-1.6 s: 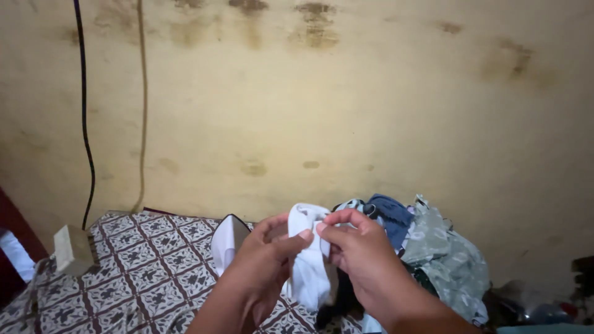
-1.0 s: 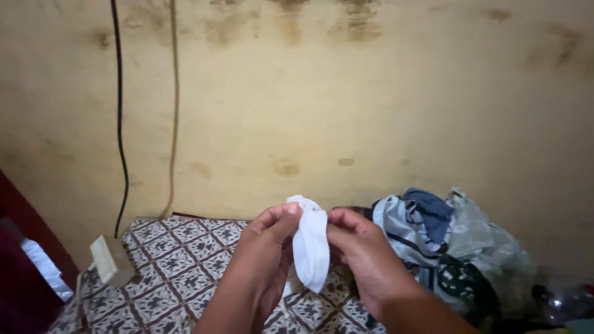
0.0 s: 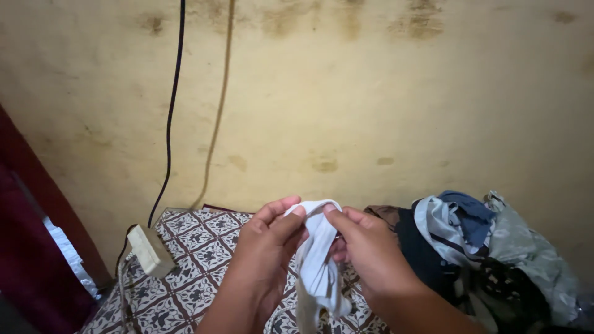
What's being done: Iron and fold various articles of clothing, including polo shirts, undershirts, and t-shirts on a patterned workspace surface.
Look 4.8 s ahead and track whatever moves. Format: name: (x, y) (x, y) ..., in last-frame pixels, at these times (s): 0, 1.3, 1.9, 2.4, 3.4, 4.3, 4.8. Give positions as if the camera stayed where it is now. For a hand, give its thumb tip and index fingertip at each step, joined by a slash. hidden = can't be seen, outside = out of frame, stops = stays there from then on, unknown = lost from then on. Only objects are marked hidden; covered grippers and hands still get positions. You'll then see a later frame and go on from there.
white sleeveless undershirt: (317, 255) (296, 271) (296, 243) (311, 261) (316, 246) (303, 239) (319, 250)
left hand: (299, 208)/(300, 201) (290, 228)/(302, 227) (254, 217)/(279, 207) (302, 248)/(296, 248) (288, 239)/(284, 227) (273, 218)/(292, 216) (251, 223)/(282, 217)
right hand: (330, 211)/(320, 223) (321, 223)/(317, 224) (341, 217)/(337, 224) (341, 224)/(325, 225) (366, 209)/(343, 208) (347, 213)/(330, 204) (354, 218)/(333, 215)

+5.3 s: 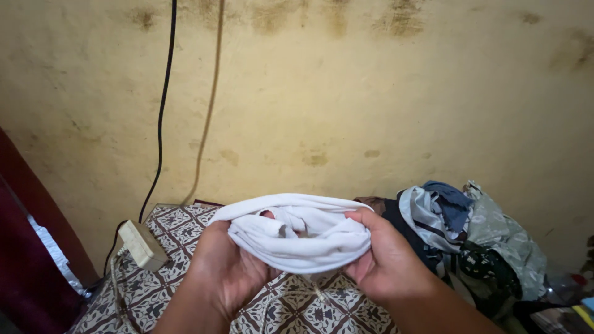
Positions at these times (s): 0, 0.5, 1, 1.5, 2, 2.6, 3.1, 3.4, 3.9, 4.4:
white sleeveless undershirt: (297, 239) (290, 241) (290, 253) (293, 254) (281, 252) (275, 254) (289, 254) (287, 274) (284, 257) (283, 276)
left hand: (249, 209)/(279, 202) (261, 201)/(297, 193) (263, 200)/(300, 208) (248, 195)/(282, 206) (255, 202)/(267, 213) (204, 213)/(191, 206) (283, 231)/(290, 198) (250, 246)/(233, 232) (227, 231)/(218, 239) (219, 224)/(214, 226)
right hand: (351, 213)/(337, 208) (332, 219)/(331, 218) (320, 217)/(316, 213) (321, 223)/(312, 221) (309, 229)/(301, 237) (343, 218)/(359, 210) (295, 247)/(296, 241) (309, 220)/(311, 220) (331, 229)/(337, 222) (359, 236)/(361, 233)

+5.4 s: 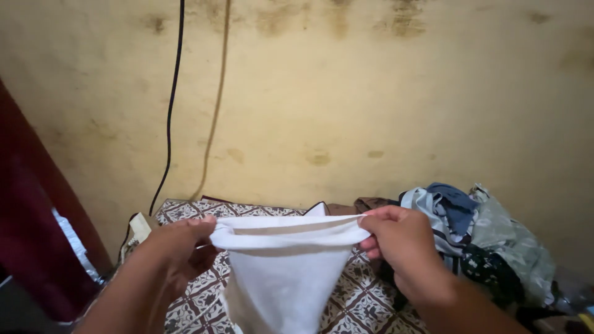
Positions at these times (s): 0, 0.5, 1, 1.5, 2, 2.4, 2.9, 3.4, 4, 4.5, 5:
white sleeveless undershirt: (288, 271) (301, 288) (301, 290) (244, 260) (217, 256) (231, 222) (233, 252) (233, 261) (231, 243) (227, 283) (245, 291)
left hand: (209, 217)/(212, 227) (221, 247)/(217, 245) (207, 253)/(213, 250) (160, 235)/(170, 232) (142, 219)/(153, 218) (179, 179)/(183, 180) (189, 267)/(196, 270) (182, 315)/(188, 308) (220, 262)/(226, 268) (206, 281)/(206, 262) (228, 268)/(244, 257)
right hand: (363, 220)/(361, 221) (380, 224)/(377, 224) (372, 217)/(364, 215) (313, 211)/(314, 208) (290, 209)/(291, 212) (278, 197)/(287, 179) (263, 283)/(277, 276) (261, 322)/(275, 315) (221, 282)/(227, 282) (209, 328)/(219, 333) (265, 290)/(266, 294)

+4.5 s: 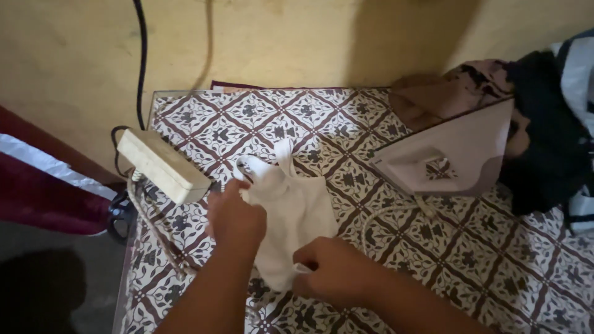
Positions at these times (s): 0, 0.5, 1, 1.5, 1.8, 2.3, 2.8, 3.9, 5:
white sleeveless undershirt: (290, 215) (311, 216) (322, 217) (314, 199) (309, 191) (328, 192) (324, 143) (281, 125) (289, 170)
left hand: (254, 212)/(244, 188) (275, 190)/(289, 171) (285, 186)/(294, 178) (274, 154)/(277, 152) (269, 136)/(269, 134) (312, 165)/(313, 167) (338, 174)/(324, 151) (229, 98)/(232, 92) (232, 239)/(241, 236)
right hand: (300, 285)/(308, 282) (346, 217)/(344, 220) (365, 206)/(359, 204) (373, 200)/(371, 197) (377, 200)/(384, 192) (361, 163)/(357, 173) (348, 121)/(344, 125) (348, 101)/(361, 90) (337, 236)/(344, 236)

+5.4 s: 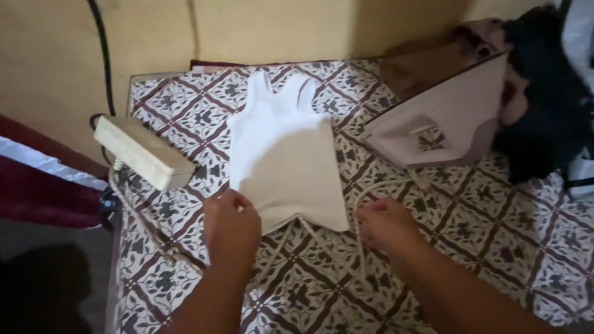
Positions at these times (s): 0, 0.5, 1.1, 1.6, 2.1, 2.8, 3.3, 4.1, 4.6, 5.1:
white sleeveless undershirt: (283, 160) (284, 162) (282, 165) (281, 161) (254, 161) (278, 165) (277, 163) (272, 150) (277, 150) (277, 184)
white and lilac clothes iron: (444, 119) (444, 119) (444, 119) (429, 101) (327, 198) (284, 231) (273, 224) (280, 186) (282, 185) (294, 158)
left hand: (244, 208)/(245, 206) (318, 244)/(309, 238) (308, 242)/(301, 233) (276, 218)/(261, 212) (233, 237)/(215, 241) (234, 252)/(232, 253) (231, 251)/(228, 252) (236, 232)/(230, 237) (244, 219)/(237, 222) (249, 213)/(242, 216)
right hand: (355, 216)/(362, 217) (367, 257)/(352, 233) (390, 180)/(398, 184) (422, 125)/(426, 120) (313, 191)/(325, 176) (288, 242)/(303, 211) (275, 232)/(293, 210) (280, 193)/(298, 170) (283, 192)/(306, 172) (290, 169)/(311, 151)

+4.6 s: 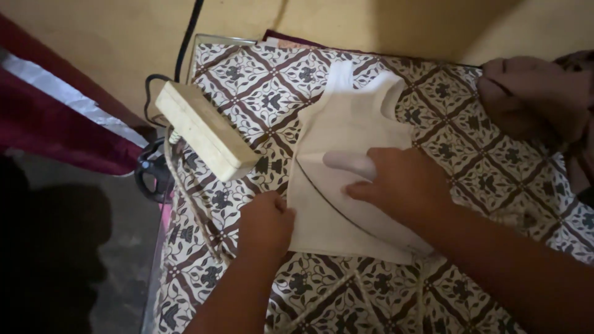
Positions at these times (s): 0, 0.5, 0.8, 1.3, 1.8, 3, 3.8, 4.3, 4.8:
white sleeveless undershirt: (343, 144) (335, 181) (342, 179) (349, 173) (361, 171) (374, 177) (365, 173) (371, 153) (371, 139)
white and lilac clothes iron: (360, 193) (378, 168) (391, 156) (420, 190) (459, 199) (464, 204) (435, 203) (377, 216) (371, 199)
left hand: (292, 211)/(283, 212) (299, 206)/(290, 207) (299, 195)/(290, 195) (301, 193)/(293, 192) (316, 178)/(310, 143) (356, 171)/(363, 133) (337, 256)/(339, 247) (318, 242)/(305, 247) (321, 244)/(312, 249)
right hand: (348, 196)/(376, 179) (360, 171)/(385, 156) (365, 162)/(376, 142) (396, 159)/(398, 128) (448, 169)/(460, 141) (456, 175)/(471, 143) (421, 179)/(432, 140) (359, 219)/(380, 197) (352, 195)/(369, 168)

